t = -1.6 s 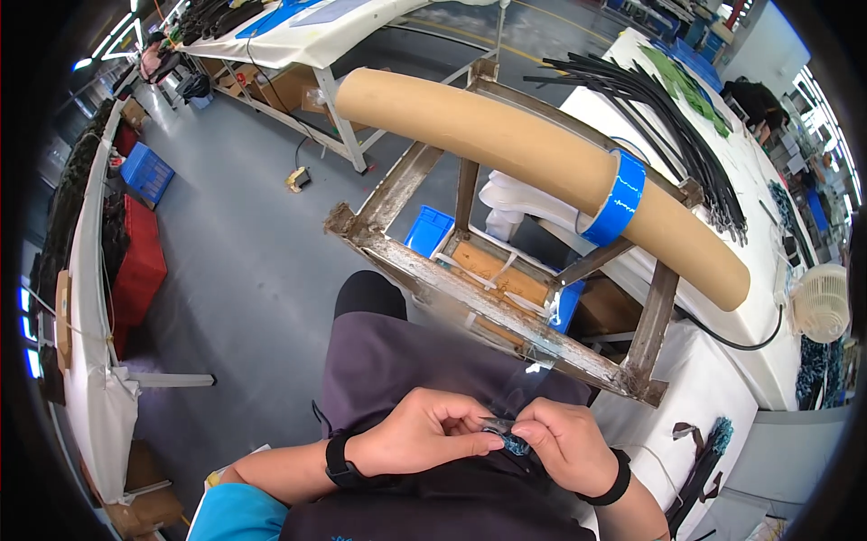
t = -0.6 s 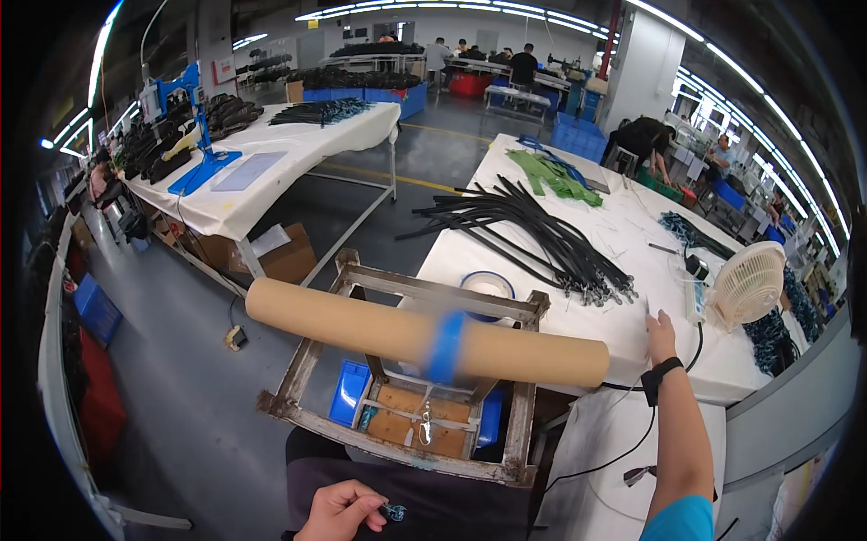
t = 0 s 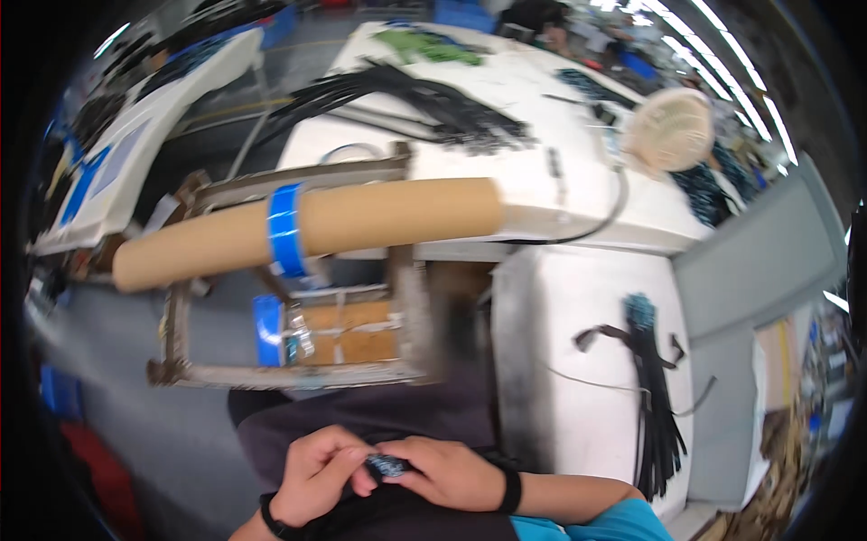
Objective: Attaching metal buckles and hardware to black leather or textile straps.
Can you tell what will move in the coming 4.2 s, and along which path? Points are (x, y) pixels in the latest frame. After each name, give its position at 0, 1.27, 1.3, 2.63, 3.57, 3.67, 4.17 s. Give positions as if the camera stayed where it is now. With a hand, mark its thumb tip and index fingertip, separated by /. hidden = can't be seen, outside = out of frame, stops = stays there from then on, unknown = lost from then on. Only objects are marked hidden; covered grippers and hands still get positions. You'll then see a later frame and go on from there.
black strap with metal clasp: (387, 467) (647, 389) (649, 390) hidden hidden hidden hidden
black strap with metal clasp: hidden hidden hidden (397, 107) (423, 39) (431, 44) hidden
left hand: (357, 451)/(368, 455) (317, 423)/(327, 412) (321, 422)/(330, 411) (318, 411)/(325, 412) unknown
right hand: (392, 478)/(382, 447) (646, 328)/(655, 320) (646, 331)/(655, 319) (448, 141)/(445, 134) (598, 38)/(591, 36) unknown

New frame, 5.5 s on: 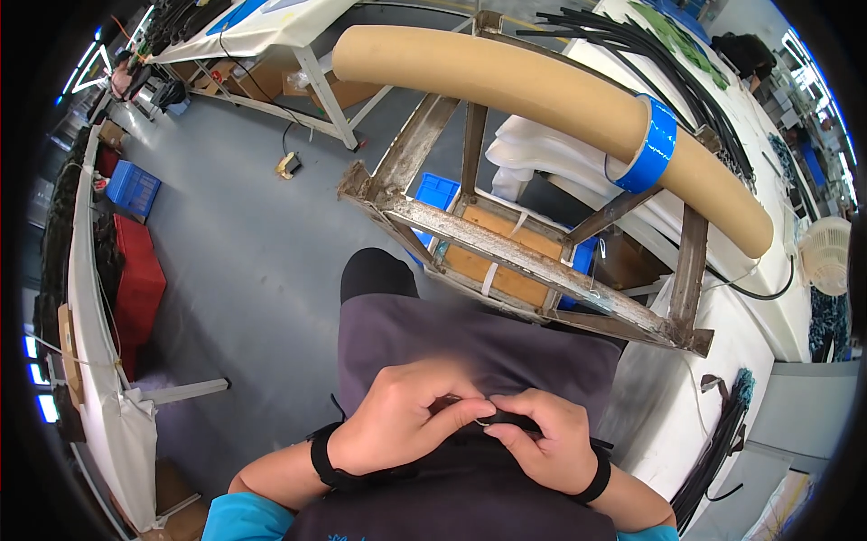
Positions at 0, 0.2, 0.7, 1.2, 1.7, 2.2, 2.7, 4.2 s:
black strap with metal clasp: (512, 421) (539, 420) (581, 404) (552, 385) (559, 388) (556, 396) (544, 412) (541, 416)
left hand: (483, 412)/(475, 403) (504, 392)/(508, 388) (546, 357)/(554, 346) (512, 409)/(509, 384) (509, 414)/(520, 396) (513, 427)/(526, 416) (524, 396)/(522, 374) (524, 389)/(532, 380)
right hand: (489, 431)/(501, 403) (518, 431)/(531, 407) (563, 416)/(580, 393) (544, 396)/(553, 372) (546, 395)/(556, 371) (543, 406)/(551, 382) (526, 414)/(543, 401) (527, 429)/(549, 403)

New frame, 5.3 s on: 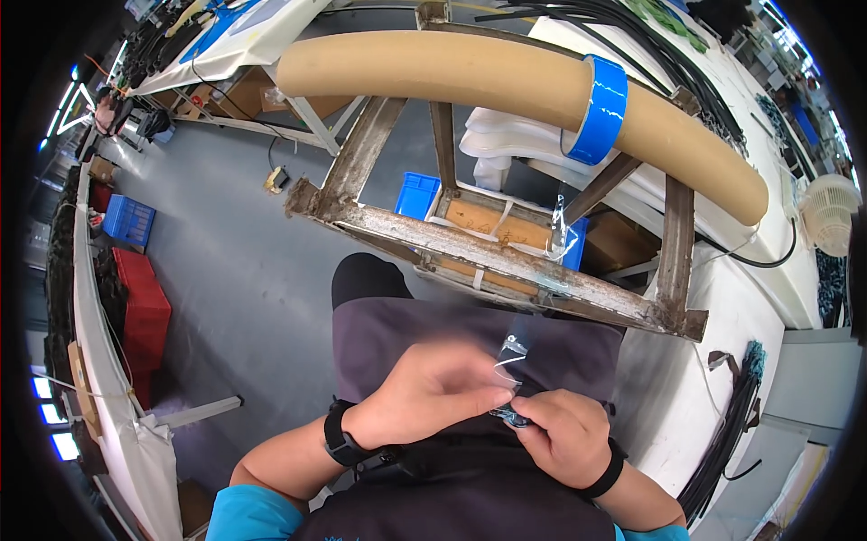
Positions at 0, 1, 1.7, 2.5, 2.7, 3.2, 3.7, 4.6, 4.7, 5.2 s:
metal thread snips: hidden hidden (761, 183) (761, 183) (761, 183) (765, 185) (674, 366) (519, 399) (545, 400) (756, 219)
black strap with metal clasp: (515, 415) (520, 426) (504, 405) (521, 421) (537, 423) (547, 421) (547, 425) (514, 425) (509, 417) (507, 408)
left hand: (494, 396)/(502, 384) (492, 390)/(503, 388) (482, 402)/(489, 387) (473, 400)/(476, 391) (485, 414)/(493, 398) (488, 423)/(501, 399) (489, 424)/(502, 403) (484, 419)/(494, 403) (478, 409)/(485, 398) (487, 378)/(494, 377)
right hand: (511, 427)/(518, 401) (512, 442)/(521, 415) (508, 406)/(512, 415) (755, 269)/(753, 267) (760, 197)/(769, 200) (761, 207)/(762, 206) (665, 378)/(645, 392) (534, 406)/(539, 408) (561, 408)/(560, 414) (759, 236)/(749, 236)

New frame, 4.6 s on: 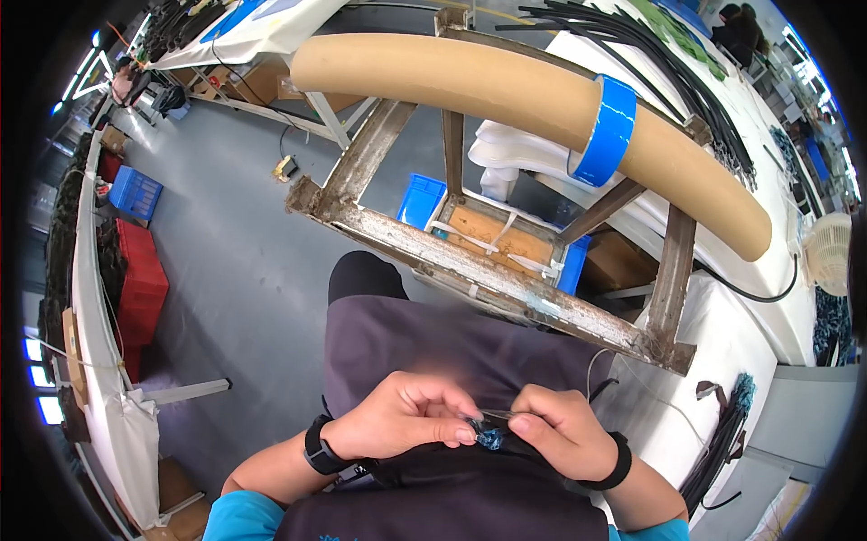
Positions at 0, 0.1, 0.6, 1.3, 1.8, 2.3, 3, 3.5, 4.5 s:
metal thread snips: (501, 415) (527, 418) (761, 254) (762, 216) stops
black strap with metal clasp: (494, 440) (491, 430) (490, 421) (530, 414) (647, 467) outside (714, 475) hidden hidden
left hand: (465, 430)/(477, 416) (460, 419)/(468, 409) (472, 390)/(480, 389) (489, 398)/(494, 390) (445, 363)/(488, 364) (470, 329)/(500, 350) (451, 321)/(475, 334) (470, 325)/(482, 332) (451, 328)/(466, 331)
right hand: (517, 423)/(522, 425) (544, 427)/(542, 433) (762, 271)/(752, 271) (617, 426)/(634, 386) (649, 477)/(648, 450) (757, 510)/(759, 509) (744, 411)/(739, 412) (726, 203)/(725, 196) unknown

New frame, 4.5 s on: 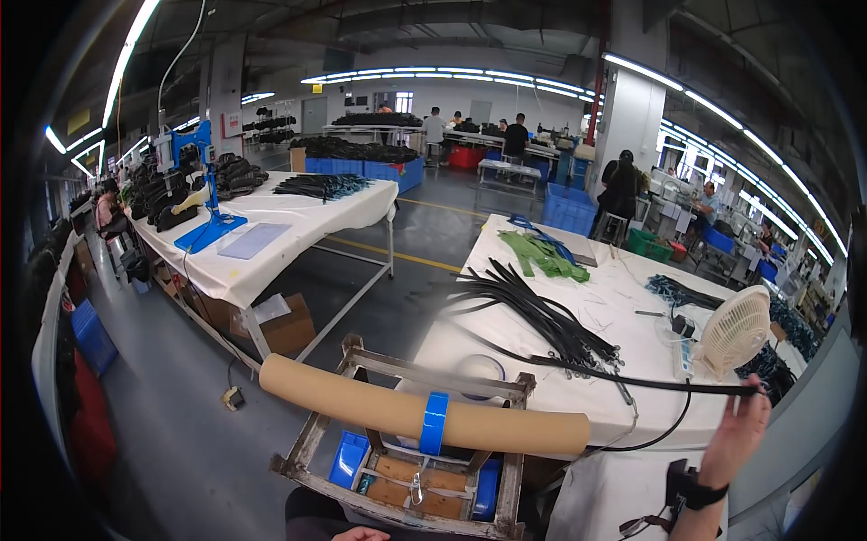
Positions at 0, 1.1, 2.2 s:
black strap with metal clasp: (610, 376) outside outside
left hand: (374, 537)/(386, 540) outside outside
right hand: (756, 397)/(756, 381) outside outside

